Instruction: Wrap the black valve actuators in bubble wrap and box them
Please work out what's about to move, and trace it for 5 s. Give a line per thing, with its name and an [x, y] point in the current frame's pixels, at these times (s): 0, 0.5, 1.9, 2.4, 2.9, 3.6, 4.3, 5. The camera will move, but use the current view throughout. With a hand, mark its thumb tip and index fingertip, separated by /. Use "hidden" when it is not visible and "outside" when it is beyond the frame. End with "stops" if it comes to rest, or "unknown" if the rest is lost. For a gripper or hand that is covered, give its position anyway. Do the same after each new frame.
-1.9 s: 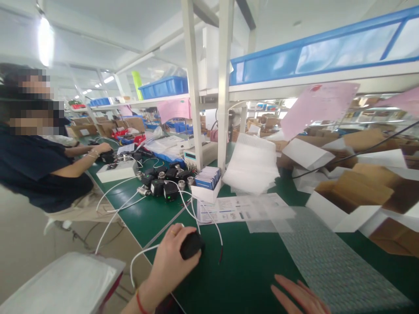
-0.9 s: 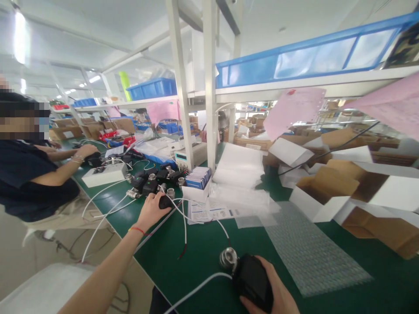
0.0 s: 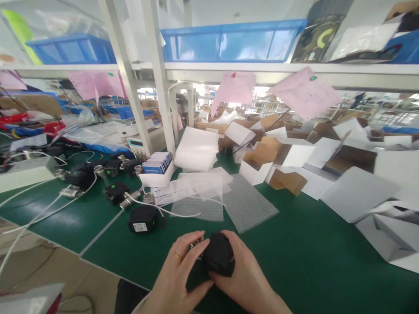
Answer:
black valve actuator with white cable: [218, 254] [236, 261] [214, 278] [212, 255] [229, 253] [225, 256] [214, 269] [199, 272]
left hand: [203, 271]/[206, 242] [218, 273]/[219, 244] [219, 295]/[211, 248] [223, 269]/[208, 242] [229, 278]/[217, 237] [230, 271]/[218, 241] [215, 298]/[212, 234] [211, 299]/[199, 246]
right hand: [221, 268]/[218, 236] [232, 270]/[239, 241] [219, 305]/[220, 249] [224, 280]/[222, 263] unknown

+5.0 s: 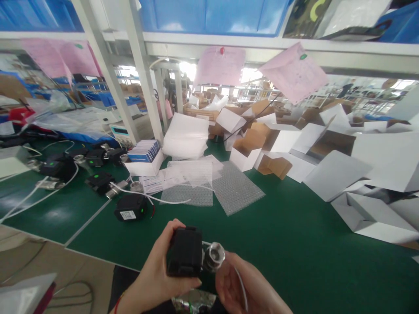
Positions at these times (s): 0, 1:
black valve actuator with white cable: [185, 252] [184, 242]
left hand: [195, 275]/[186, 229] [194, 250]/[187, 226]

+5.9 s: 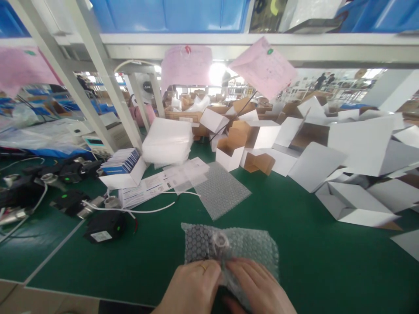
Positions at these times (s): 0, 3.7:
black valve actuator with white cable: [200, 246] [163, 264]
bubble wrap sheet: [232, 249] [167, 258]
small white cardboard box with brown interior: [230, 149] [135, 260]
left hand: [213, 279]/[220, 287] [165, 284]/[154, 243]

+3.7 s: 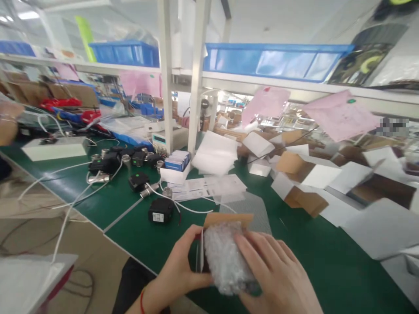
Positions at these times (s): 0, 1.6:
small white cardboard box with brown interior: [219, 244] [239, 239]
left hand: [218, 278]/[210, 237] [218, 274]/[224, 274]
right hand: [251, 269]/[237, 239] [244, 274]/[238, 279]

